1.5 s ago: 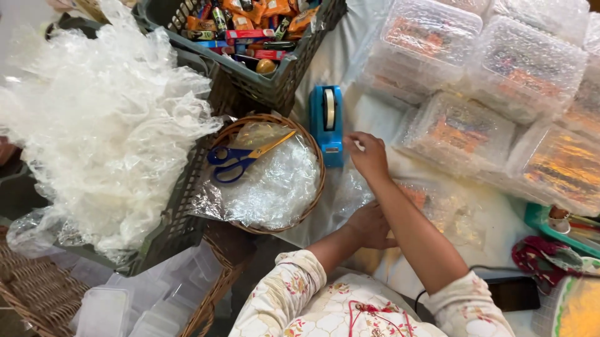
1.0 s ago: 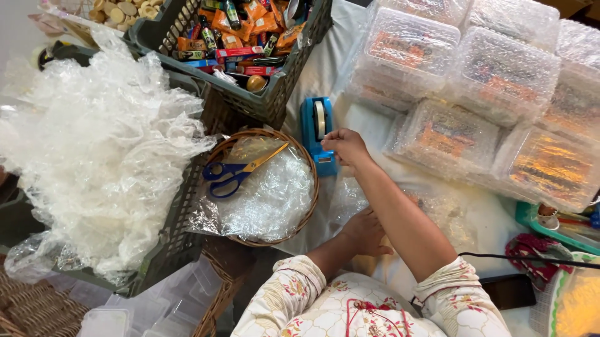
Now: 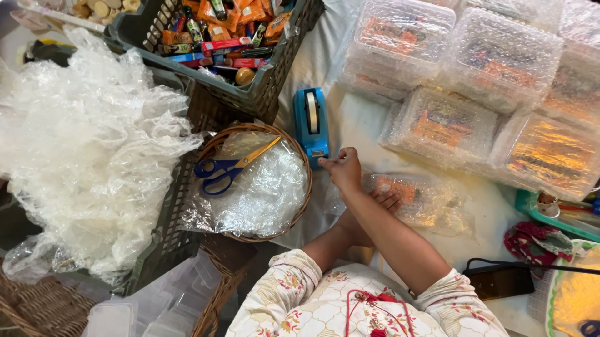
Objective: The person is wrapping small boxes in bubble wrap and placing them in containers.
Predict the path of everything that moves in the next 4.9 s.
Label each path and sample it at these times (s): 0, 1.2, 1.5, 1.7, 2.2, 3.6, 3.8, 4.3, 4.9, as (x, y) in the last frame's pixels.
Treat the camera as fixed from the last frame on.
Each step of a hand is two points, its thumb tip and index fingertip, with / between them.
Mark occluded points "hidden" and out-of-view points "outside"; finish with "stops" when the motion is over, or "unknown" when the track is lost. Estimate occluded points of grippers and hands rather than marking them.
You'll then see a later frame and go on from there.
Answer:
small plastic box in bubble wrap: (401, 198) (389, 190) (390, 187) (385, 188) (388, 189) (395, 197) (387, 200) (377, 215) (409, 219)
left hand: (389, 237)/(396, 201) (373, 236)/(393, 195) (374, 236)/(390, 195) (373, 236)/(389, 195) (371, 234)/(390, 193) (376, 214)/(383, 171) (372, 212)/(372, 175) (382, 197)/(362, 187) (386, 234)/(383, 207)
right hand: (321, 159)/(339, 156) (401, 192)/(421, 188) (395, 189)/(416, 176) (396, 186)/(415, 174) (402, 191)/(425, 180) (392, 224)/(394, 207) (398, 225)/(398, 207) (392, 238)/(405, 218) (397, 235)/(412, 215)

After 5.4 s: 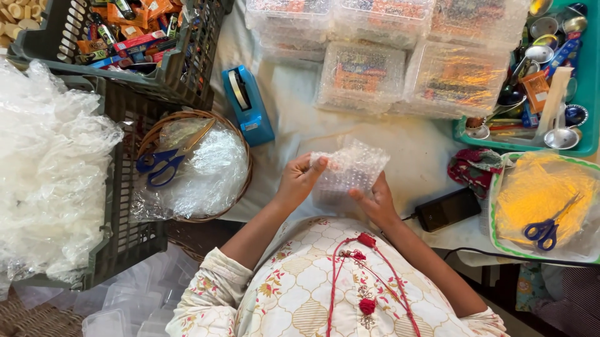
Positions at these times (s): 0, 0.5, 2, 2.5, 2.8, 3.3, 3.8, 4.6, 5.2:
small plastic box in bubble wrap: (347, 174) (351, 175) (361, 183) (363, 182) (357, 191) (345, 176) (344, 174) (344, 178) (351, 198)
left hand: (324, 161)/(333, 167) (335, 172)/(338, 172) (365, 199)/(361, 190) (362, 189)/(368, 182) (360, 181)/(368, 174) (336, 193)/(336, 157) (325, 163)/(332, 170) (322, 164)/(328, 178) (334, 186)/(323, 174)
right hand: (352, 190)/(361, 166) (367, 177)/(361, 168) (346, 152)/(345, 153) (363, 150)/(350, 149) (351, 209)/(351, 174) (355, 174)/(353, 169) (360, 168)/(358, 163) (361, 168)/(356, 171) (365, 187)/(379, 176)

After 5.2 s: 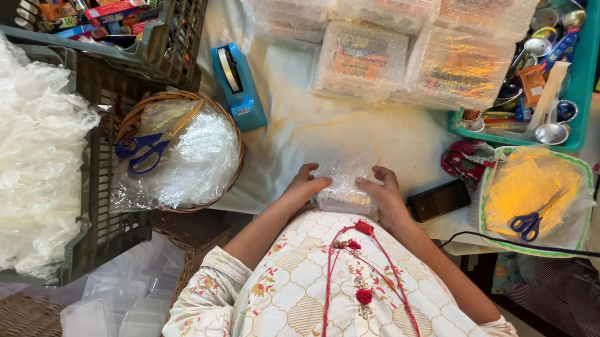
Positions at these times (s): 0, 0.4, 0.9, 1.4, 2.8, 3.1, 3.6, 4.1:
small plastic box in bubble wrap: (345, 191) (348, 184) (354, 153) (354, 158) (347, 160) (339, 159) (335, 158) (326, 149)
left hand: (329, 179)/(316, 165) (330, 182)/(314, 154) (345, 188)/(322, 148) (347, 187)/(331, 158) (340, 185)/(329, 162) (338, 177)/(325, 162) (334, 178)/(321, 164) (325, 168)/(313, 156)
right hand: (360, 180)/(374, 169) (368, 180)/(373, 172) (372, 182)/(368, 154) (363, 180)/(367, 155) (358, 175)/(365, 156) (350, 173)/(356, 156) (346, 174)/(353, 154) (365, 177)/(367, 147)

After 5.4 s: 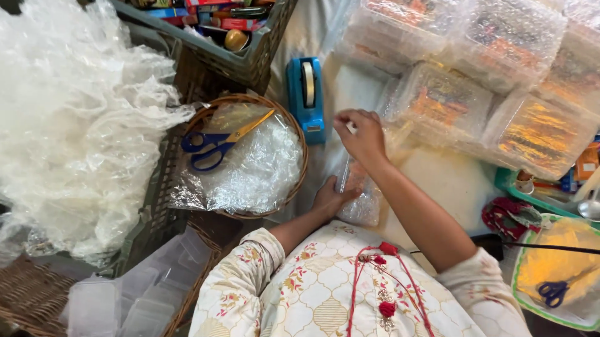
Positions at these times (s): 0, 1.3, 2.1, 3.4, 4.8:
small plastic box in bubble wrap: (362, 187) (367, 175) (359, 178) (357, 168) (356, 173)
left hand: (360, 192)/(345, 185) (360, 181)/(341, 171) (355, 179)/(341, 158) (357, 177)/(339, 169) (355, 178)/(342, 170)
right hand: (336, 122)/(338, 116) (318, 130)/(340, 126) (328, 160)/(343, 147) (359, 184)/(380, 153) (401, 177)/(392, 168)

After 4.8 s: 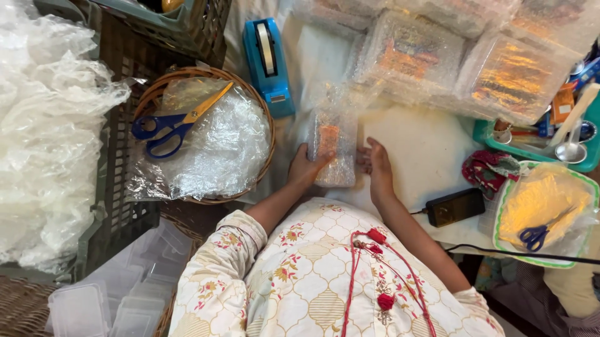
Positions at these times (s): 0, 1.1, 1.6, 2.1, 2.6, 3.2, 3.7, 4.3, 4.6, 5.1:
small plastic box in bubble wrap: (333, 148) (347, 166) (343, 154) (348, 152) (370, 142) (362, 152) (363, 152) (365, 161) (367, 159) (378, 164)
left hand: (332, 154)/(319, 147) (349, 181)/(333, 167) (355, 173)/(339, 168) (362, 177)/(352, 151) (365, 175)/(355, 142) (353, 179)/(348, 151) (353, 181)/(350, 151) (353, 188)/(354, 152) (362, 170)/(342, 120) (372, 155)/(393, 141)
right hand: (378, 148)/(370, 140) (370, 170)/(366, 151) (366, 197)/(376, 164) (379, 188)/(387, 151) (408, 145)/(404, 133) (465, 162)/(460, 132) (387, 189)/(390, 129) (401, 172)/(386, 161) (407, 178)/(411, 170) (395, 174)/(403, 167)

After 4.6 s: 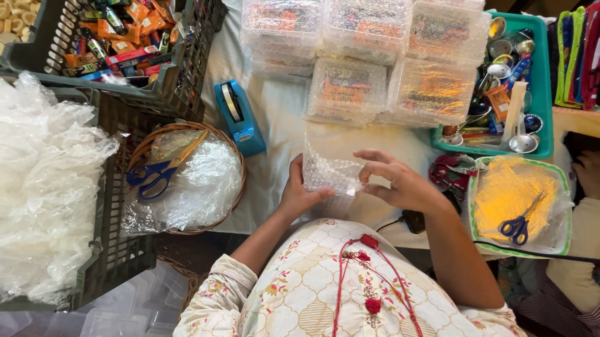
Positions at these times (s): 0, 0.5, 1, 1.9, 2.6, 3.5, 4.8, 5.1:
small plastic box in bubble wrap: (332, 182) (337, 183) (337, 183) (329, 184) (336, 186) (342, 186) (339, 196) (337, 195)
left hand: (334, 193)/(310, 155) (329, 176)/(340, 162) (336, 182)/(330, 179) (331, 204)/(295, 156) (337, 197)/(331, 170) (333, 179)/(331, 181) (324, 178)/(315, 187) (318, 181)/(307, 179)
right hand: (364, 191)/(365, 183) (357, 190)/(361, 182) (358, 195)/(363, 141) (343, 193)/(343, 184) (346, 194)/(344, 184) (354, 182)/(359, 175) (346, 173)/(349, 175) (343, 174)/(348, 176)

